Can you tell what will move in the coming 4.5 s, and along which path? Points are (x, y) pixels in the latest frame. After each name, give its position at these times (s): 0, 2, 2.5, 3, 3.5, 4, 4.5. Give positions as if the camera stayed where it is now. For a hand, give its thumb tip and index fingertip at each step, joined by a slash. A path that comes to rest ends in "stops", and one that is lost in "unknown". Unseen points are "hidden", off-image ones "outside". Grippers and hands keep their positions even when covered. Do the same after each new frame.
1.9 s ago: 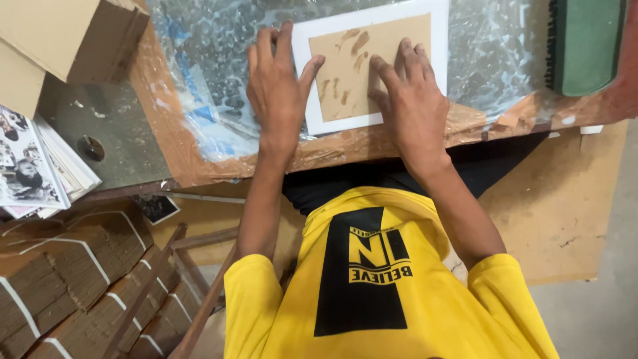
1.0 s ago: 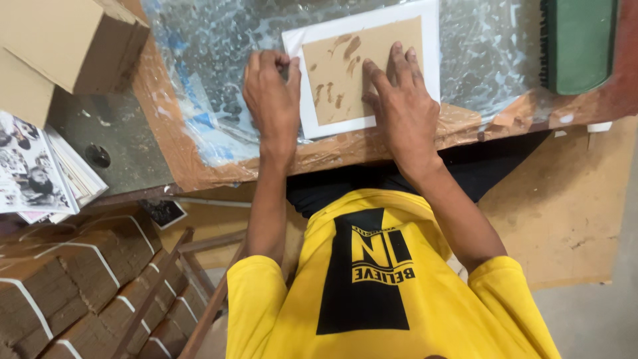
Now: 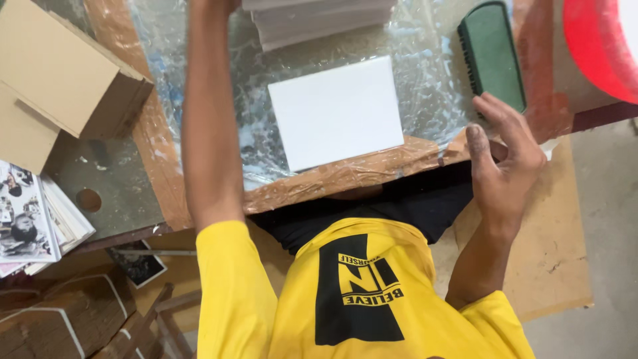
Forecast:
green brush: (492, 62) (260, 125) (465, 61) (457, 98) stops
left hand: (239, 27)/outside (382, 153)/(388, 129) unknown
right hand: (473, 127)/(480, 99) (248, 155)/(264, 96) (458, 104)/(476, 71) (389, 152)/(394, 129) (383, 158)/(381, 129) (383, 158)/(374, 127) (330, 151)/(329, 119)

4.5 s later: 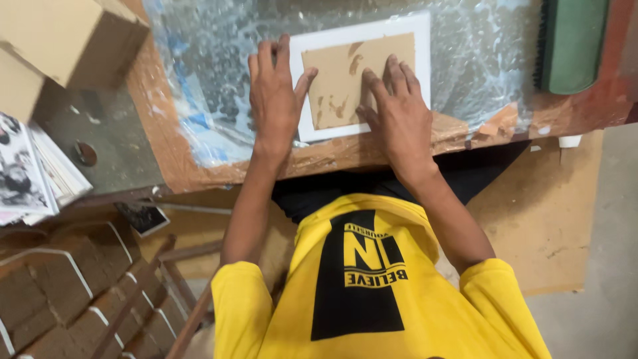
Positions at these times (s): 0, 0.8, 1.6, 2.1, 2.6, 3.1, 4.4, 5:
brown cardboard rectangle: (360, 81) (358, 75) (367, 68) (365, 69) (367, 74) (368, 77) (367, 84) outside
white paper sheet: (360, 79) (360, 79) (360, 79) (360, 79) (360, 79) (360, 79) (367, 83) outside
left hand: (314, 72)/(284, 32) (311, 66)/(278, 34) (323, 59)/(304, 46) (321, 61)/(298, 34) (323, 65)/(302, 40) (324, 68)/(299, 38) (309, 66)/(297, 58) outside
right hand: (362, 109)/(367, 71) (359, 105)/(364, 66) (369, 94)/(376, 54) (367, 95)/(373, 58) (368, 100)/(374, 63) (369, 103)/(377, 67) (368, 108)/(377, 71) (451, 96)/(459, 67)

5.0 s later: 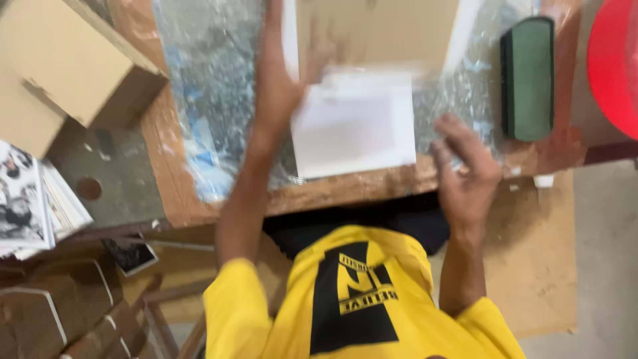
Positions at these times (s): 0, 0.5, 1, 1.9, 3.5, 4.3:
green brush: (528, 79) (528, 79) (528, 56) (312, 111) (496, 95) (496, 95)
white paper sheet: (379, 36) outside outside hidden hidden hidden
left hand: (329, 42)/(320, 15) outside outside (296, 162)/(281, 96) (28, 84)/(10, 55) (319, 179)/(335, 151)
right hand: (427, 145)/(432, 121) (479, 99)/(514, 69) (502, 91)/(544, 56) (311, 141)/(317, 84) (407, 133)/(413, 111) (394, 142)/(393, 114)

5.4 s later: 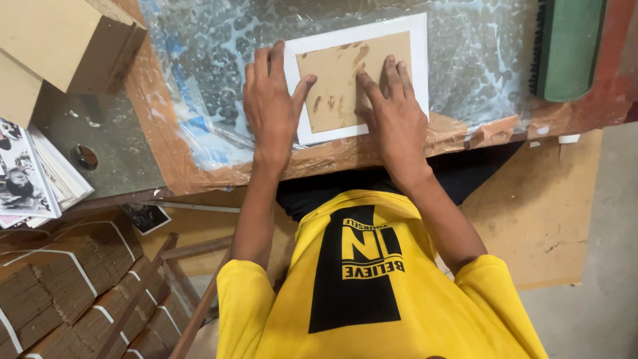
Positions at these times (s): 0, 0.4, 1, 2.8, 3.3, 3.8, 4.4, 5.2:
green brush: (567, 48) (567, 48) (567, 48) outside outside outside outside (572, 1)
brown cardboard rectangle: (355, 82) (354, 82) (352, 80) outside stops
white paper sheet: (357, 80) (357, 80) (353, 76) outside stops
left hand: (313, 82)/(281, 45) (312, 78)/(284, 48) (298, 66)/(282, 51) (334, 138)/(335, 65) (337, 130)/(340, 56) (326, 120)/(332, 45) (315, 120)/(320, 43) (316, 111)/(321, 34)
right hand: (363, 112)/(361, 75) (360, 108)/(360, 72) (359, 106)/(362, 69) (579, 56)/outside unknown

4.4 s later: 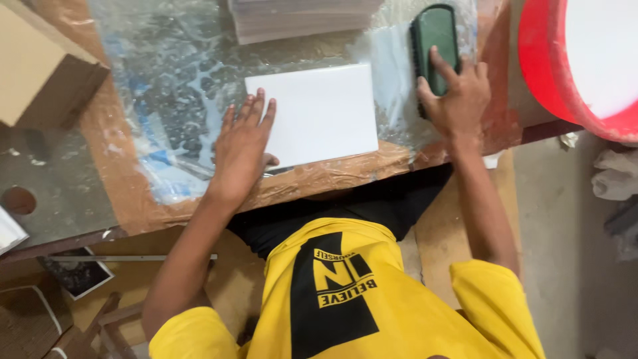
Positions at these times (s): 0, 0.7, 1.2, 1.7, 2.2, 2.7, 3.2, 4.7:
green brush: (436, 58) (450, 48) (440, 68) (431, 85) (470, 60) (409, 88) (422, 86) (487, 83)
left hand: (273, 165)/(271, 100) (273, 157)/(271, 92) (268, 160)/(263, 93) (276, 156)/(274, 92) (276, 158)/(273, 97) (277, 159)/(268, 94) (365, 163)/(366, 134) (292, 166)/(305, 147)
right hand: (421, 80)/(432, 47) (432, 78)/(446, 48) unknown

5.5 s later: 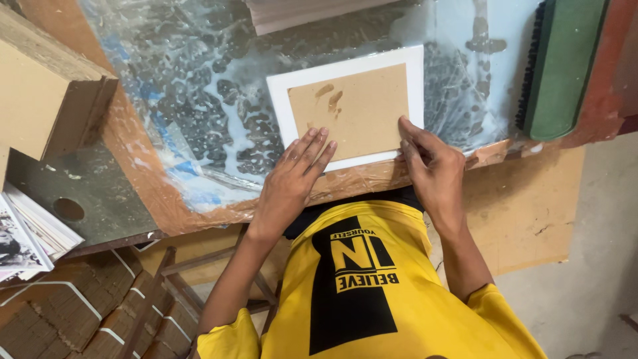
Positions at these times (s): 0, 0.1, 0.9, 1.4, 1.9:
brown cardboard rectangle: (350, 114) (351, 116) (372, 124) (381, 109) (380, 105)
left hand: (305, 173)/(336, 140) (306, 172)/(335, 141) (317, 127)/(298, 98) (340, 107)/(304, 72) (326, 92)/(284, 60)
right hand: (408, 144)/(408, 116) (408, 145)/(407, 118) (404, 140)/(407, 114) (393, 134)/(396, 118) (392, 125)/(396, 109)

